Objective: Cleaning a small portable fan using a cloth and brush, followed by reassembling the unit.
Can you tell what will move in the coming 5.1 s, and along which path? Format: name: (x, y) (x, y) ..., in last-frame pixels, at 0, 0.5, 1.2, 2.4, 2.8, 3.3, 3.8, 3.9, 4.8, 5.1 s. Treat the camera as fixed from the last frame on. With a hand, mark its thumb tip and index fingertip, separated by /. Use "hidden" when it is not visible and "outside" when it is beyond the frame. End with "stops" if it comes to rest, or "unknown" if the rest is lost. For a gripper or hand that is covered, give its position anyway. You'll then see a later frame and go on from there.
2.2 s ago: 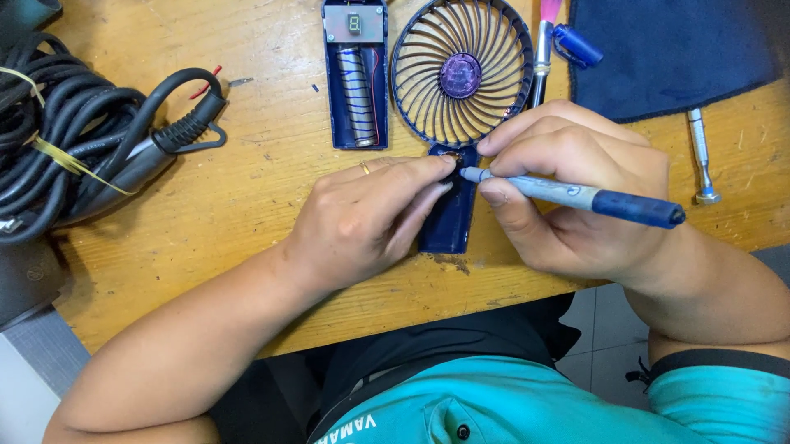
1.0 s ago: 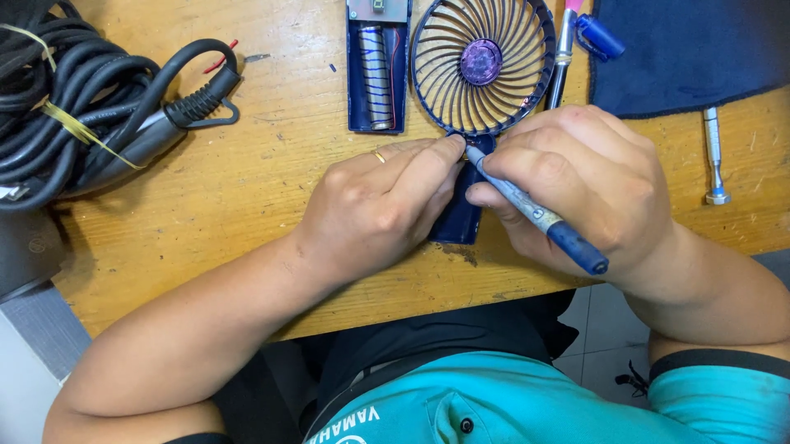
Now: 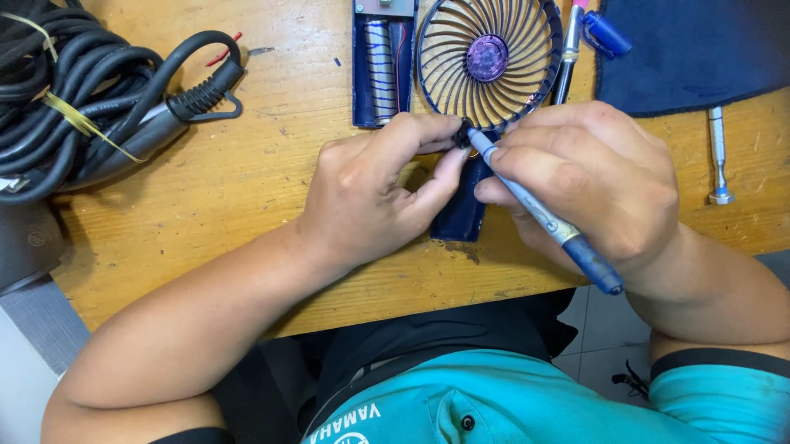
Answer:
blue and silver marker pen: (543, 215) (558, 223) (599, 208) (608, 206) (606, 209) (607, 210) (598, 216) (608, 209) (604, 213) (593, 218)
small dark round plastic button: (463, 134) (462, 135) (463, 147) stops
left hand: (459, 153)/(452, 124) (462, 158)/(455, 124) (462, 165)/(455, 132) stops
right hand: (480, 184)/(496, 162) (491, 192)/(502, 166) (514, 197)/(515, 168) (520, 193)/(523, 162) (518, 197)/(523, 166) stops

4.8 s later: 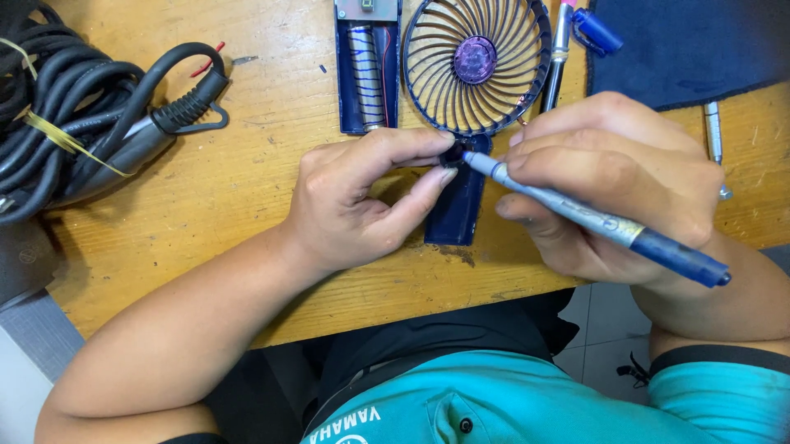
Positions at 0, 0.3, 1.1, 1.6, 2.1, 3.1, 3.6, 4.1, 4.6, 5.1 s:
blue and silver marker pen: (592, 220) (582, 224) (583, 218) (588, 213) (587, 215) (581, 221) (585, 219) (554, 235) (546, 239) (552, 234)
right hand: (503, 206)/(510, 173) (502, 203)/(510, 174) (502, 196)/(510, 168) (500, 197)/(508, 168) (504, 200)/(512, 169) (498, 206)/(503, 174) (497, 208)/(505, 175) (483, 212)/(486, 180) (481, 207)/(484, 183) (485, 202)/(495, 178)

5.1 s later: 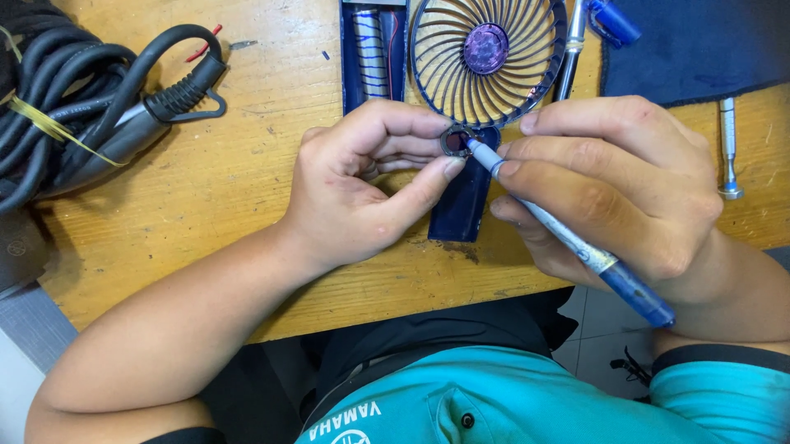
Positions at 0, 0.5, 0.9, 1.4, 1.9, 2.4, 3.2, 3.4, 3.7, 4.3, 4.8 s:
blue and silver marker pen: (567, 236) (564, 236) (559, 235) (560, 235) (561, 231) (574, 239) (555, 182) (596, 198) (627, 180) (610, 211) (611, 211)
small dark round plastic button: (458, 141) (457, 141) (458, 140) (458, 139) (456, 138) (456, 137) (447, 150) (440, 152) (440, 153) (446, 155) (448, 157)
left hand: (458, 172)/(444, 128) (457, 170)/(445, 127) (457, 170)/(446, 127) (458, 170)/(447, 126) (458, 167)/(443, 124) (459, 168)/(444, 123) (449, 178)/(444, 134) (441, 179)/(427, 141) (439, 178)/(429, 140) (444, 180)/(446, 139) (445, 180)/(448, 143)
right hand: (497, 201)/(507, 176) (491, 202)/(502, 177) (491, 206)/(499, 179) (493, 205)/(501, 177) (496, 203)/(505, 173) (502, 204)/(514, 175) (502, 160)/(494, 144) (540, 197)/(521, 146) (553, 188)/(538, 146) (533, 206)/(517, 162) (531, 207)/(519, 165)

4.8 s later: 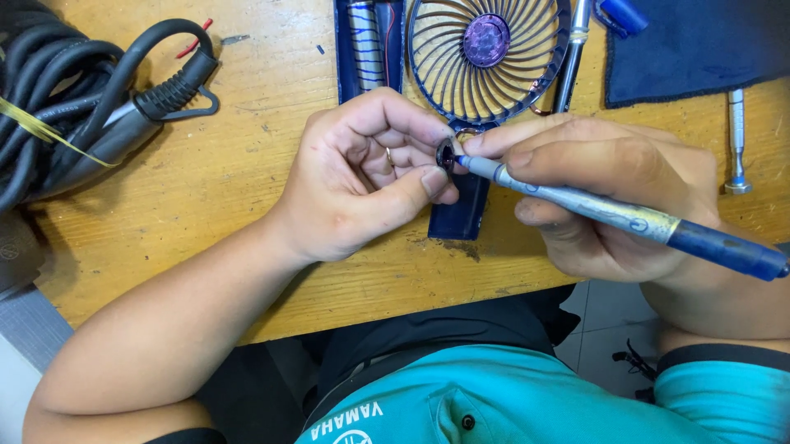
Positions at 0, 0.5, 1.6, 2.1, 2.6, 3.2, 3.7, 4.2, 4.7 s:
blue and silver marker pen: (615, 212) (617, 215) (619, 216) (624, 218) (629, 216) (596, 137) (568, 155) (592, 144) (668, 192)
small dark round plastic button: (446, 155) (449, 159) (452, 163) (452, 165) (452, 168) (464, 174) (474, 179) (462, 171) (452, 171)
left hand: (443, 179)/(446, 141) (446, 181)/(446, 141) (449, 192)/(451, 145) (448, 192)/(451, 147) (450, 197)/(454, 150) (455, 196)/(465, 165) (469, 196)/(476, 152) (467, 186)/(467, 140) (460, 196)/(450, 139)
right hand: (531, 208)/(519, 164) (530, 208)/(517, 166) (531, 210)/(517, 170) (533, 211)/(518, 171) (538, 214)/(522, 172) (526, 172)/(556, 100) (484, 216)/(520, 127) (515, 192)/(541, 102) (580, 206)/(561, 166)

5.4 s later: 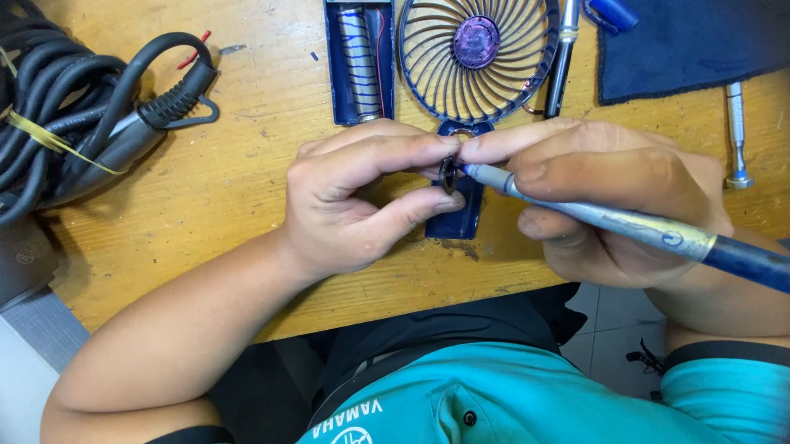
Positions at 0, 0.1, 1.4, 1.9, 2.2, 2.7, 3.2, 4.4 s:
blue and silver marker pen: (636, 226) (629, 228) (628, 240) (637, 230) (645, 228) (639, 224) (633, 224) (642, 203)
right hand: (537, 221)/(524, 179) (530, 223)/(521, 181) (518, 229)/(515, 190) (530, 225)/(528, 189) (533, 222)/(530, 187) (530, 220)/(527, 184) (527, 222)/(525, 182) (528, 214)/(522, 175)

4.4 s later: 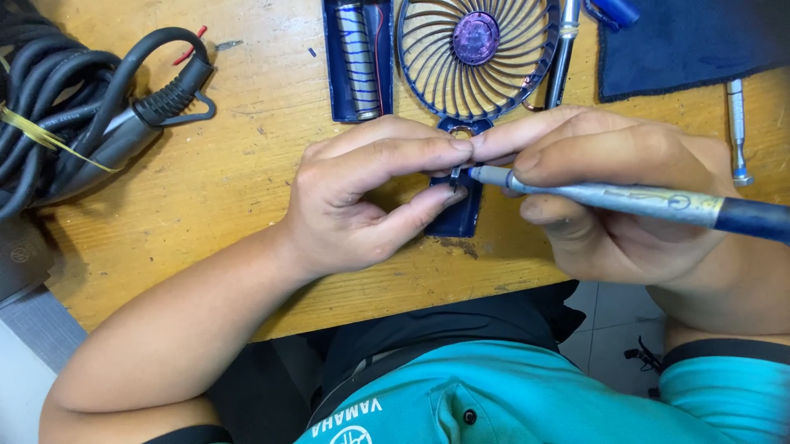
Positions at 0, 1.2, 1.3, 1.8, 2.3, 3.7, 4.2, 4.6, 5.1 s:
blue and silver marker pen: (644, 201) (634, 215) (623, 220) (629, 202) (676, 160) (538, 176) (708, 134) (663, 190) (632, 207)
small dark round plastic button: (457, 174) (459, 175) (462, 175) (462, 174) hidden (461, 162) (446, 151) (449, 153) (451, 156)
left hand: (457, 193)/(459, 149) (456, 183)/(460, 151) (457, 183)/(461, 151) (455, 177)/(463, 154) (449, 180)/(460, 164) (446, 184)/(453, 142) (427, 161)/(444, 127) (433, 169)/(447, 130) (442, 176)/(450, 138)
right hand: (530, 212)/(523, 173) (530, 219)/(517, 177) (532, 220)/(515, 177) (530, 209)/(520, 168) (575, 153)/(588, 103) (463, 204)/(516, 142) (602, 125)/(603, 79) (542, 198)/(527, 155) (523, 207)/(510, 159)

